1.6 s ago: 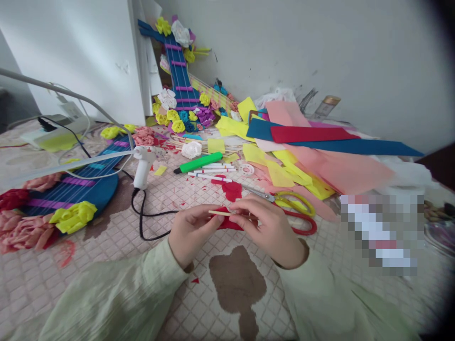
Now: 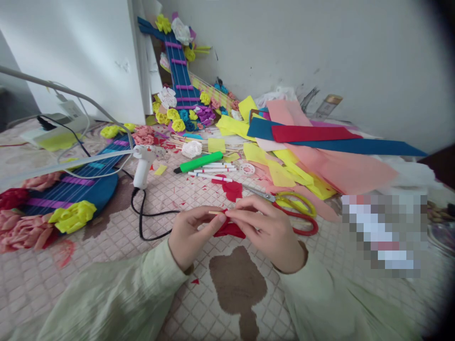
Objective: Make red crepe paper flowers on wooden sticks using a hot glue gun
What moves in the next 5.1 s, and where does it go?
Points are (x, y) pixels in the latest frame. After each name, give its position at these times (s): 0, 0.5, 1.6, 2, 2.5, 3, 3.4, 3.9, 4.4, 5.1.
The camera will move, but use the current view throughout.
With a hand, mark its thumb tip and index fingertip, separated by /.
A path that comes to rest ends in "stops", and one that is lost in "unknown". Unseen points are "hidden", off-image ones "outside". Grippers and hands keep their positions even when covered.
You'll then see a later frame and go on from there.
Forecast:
right hand: (238, 216)/(224, 217) (239, 217)/(226, 219) (232, 216)/(231, 220) (233, 219)/(227, 217) (231, 218)/(229, 222) (231, 218)/(231, 223) stops

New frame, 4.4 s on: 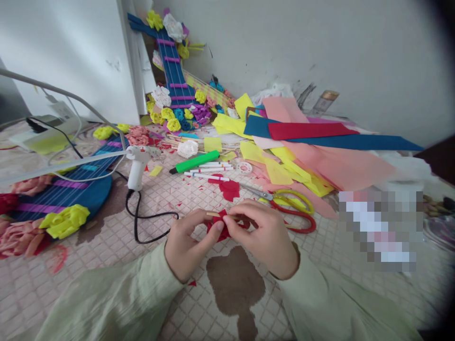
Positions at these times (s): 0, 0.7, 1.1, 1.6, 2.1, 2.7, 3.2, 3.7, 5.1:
red crepe paper flower: (223, 225) (221, 222) (221, 221) (221, 219) (221, 218) (220, 215) (220, 216) (220, 216) (230, 199)
thin wooden stick: (229, 217) (230, 217) (230, 218) (231, 217) (231, 217) (231, 215) (230, 216) (230, 217) (242, 200)
white hot glue gun: (137, 161) (137, 161) (137, 161) (137, 161) (137, 161) (137, 161) (137, 161) (137, 161) (124, 161)
left hand: (221, 224)/(224, 225) (221, 222)/(223, 224) (217, 218)/(222, 217) (216, 221)/(221, 216) (218, 220)/(223, 214) (221, 223)/(220, 210) (218, 219)/(222, 211) (217, 217)/(221, 209) (139, 193)/(143, 199)
right hand: (228, 217)/(228, 223) (229, 218)/(229, 221) (228, 218)/(226, 217) (227, 219)/(225, 210) (229, 219)/(226, 207) (232, 215)/(227, 208) (231, 218)/(231, 215) (230, 219)/(226, 220) (241, 201)/(239, 204)

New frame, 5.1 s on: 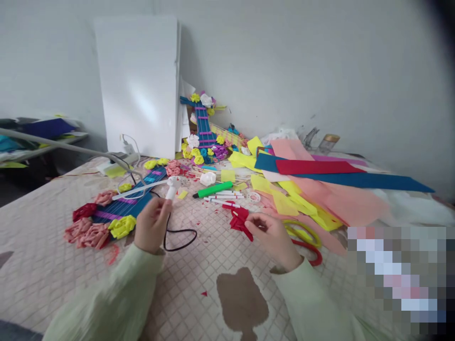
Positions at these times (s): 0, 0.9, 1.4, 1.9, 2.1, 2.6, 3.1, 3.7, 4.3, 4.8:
red crepe paper flower: (240, 222) (247, 216) stops
white hot glue gun: (171, 188) (206, 242) (221, 254) (220, 252) (220, 251) (219, 249) (220, 249) (222, 249) stops
left hand: (178, 209)/(179, 214) (207, 236)/(209, 227) (214, 248)/(214, 241) (212, 244)/(212, 241) (212, 244)/(212, 241) (212, 245)/(212, 240) (212, 244)/(212, 241) (211, 243)/(213, 243) (214, 246)/(214, 245) (216, 248)/(216, 246)
right hand: (248, 223)/(247, 226) (255, 216)/(255, 221) stops

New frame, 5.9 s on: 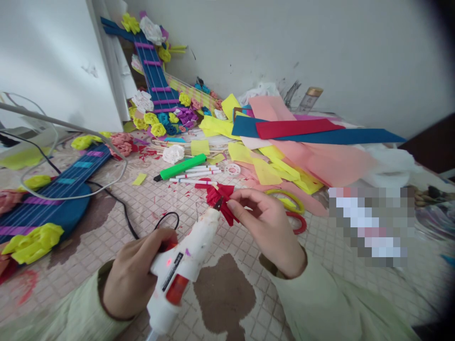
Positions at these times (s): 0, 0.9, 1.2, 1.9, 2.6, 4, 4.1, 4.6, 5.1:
red crepe paper flower: (220, 198) (222, 196) (222, 197) (221, 198) (210, 219) (207, 223) stops
white hot glue gun: (181, 262) (108, 173) (117, 168) (116, 170) (120, 169) stops
left hand: (173, 252)/(179, 247) (129, 178)/(131, 187) (134, 171)/(130, 177) (120, 193)/(105, 182) (215, 231)/(212, 222) (202, 225)/(200, 223) (202, 225)/(200, 223) (209, 235)/(205, 224) (210, 237)/(207, 224)
right hand: (231, 202)/(230, 204) (237, 191)/(235, 193) (236, 191)/(235, 193) (232, 195)/(233, 198) (218, 219)/(220, 219) (215, 224)/(215, 224) (215, 225)/(215, 224) (215, 227)/(216, 225) (213, 230)/(221, 231)

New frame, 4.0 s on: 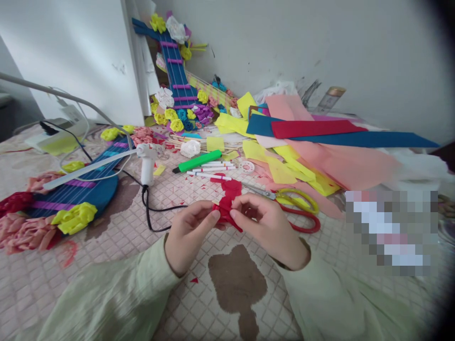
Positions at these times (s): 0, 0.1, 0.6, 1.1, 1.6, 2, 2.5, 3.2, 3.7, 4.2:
red crepe paper flower: (226, 212) (226, 212) (224, 213) (224, 215) (224, 217) (221, 216) (224, 219) (228, 223) (231, 223) (231, 226)
thin wooden stick: (235, 210) (235, 211) (234, 211) (233, 213) (231, 215) (225, 213) (226, 216) (229, 223) (230, 223) (233, 222)
left hand: (223, 213)/(219, 211) (223, 213)/(219, 211) (228, 223)/(224, 213) (228, 225)/(226, 213) (225, 219)/(224, 211) (221, 217)/(219, 211) (223, 221)/(224, 213) (225, 227)/(218, 220) (227, 227)/(217, 218) (233, 228)/(218, 216)
right hand: (233, 214)/(233, 213) (233, 214)/(233, 213) (233, 216)/(234, 215) (231, 218)/(238, 221) (227, 220)/(233, 220) (229, 216)/(228, 214) (226, 219)/(225, 215) stops

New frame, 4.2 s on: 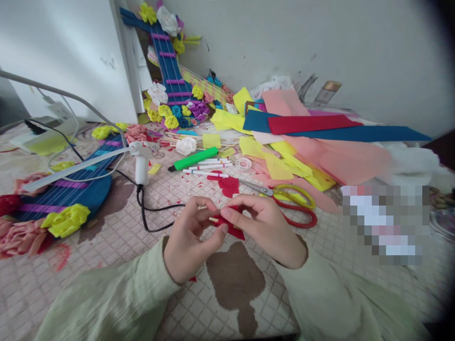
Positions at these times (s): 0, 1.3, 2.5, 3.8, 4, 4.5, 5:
red crepe paper flower: (228, 224) (218, 206) (212, 200) (221, 203) (230, 217) (231, 219) (223, 212)
thin wooden stick: (230, 220) (234, 208) (235, 205) (250, 199) (254, 200) (246, 208) (238, 205)
left hand: (230, 226)/(214, 214) (220, 211)/(208, 194) (210, 206)/(199, 191) (222, 217)/(216, 205) (230, 227)/(224, 213) (228, 222)/(226, 219) (226, 219)/(222, 212)
right hand: (223, 211)/(221, 216) (231, 210)/(236, 216) (240, 208)/(243, 214) (231, 214)/(229, 206) (234, 210)/(235, 211) (230, 212)/(236, 221) (237, 203)/(228, 207)

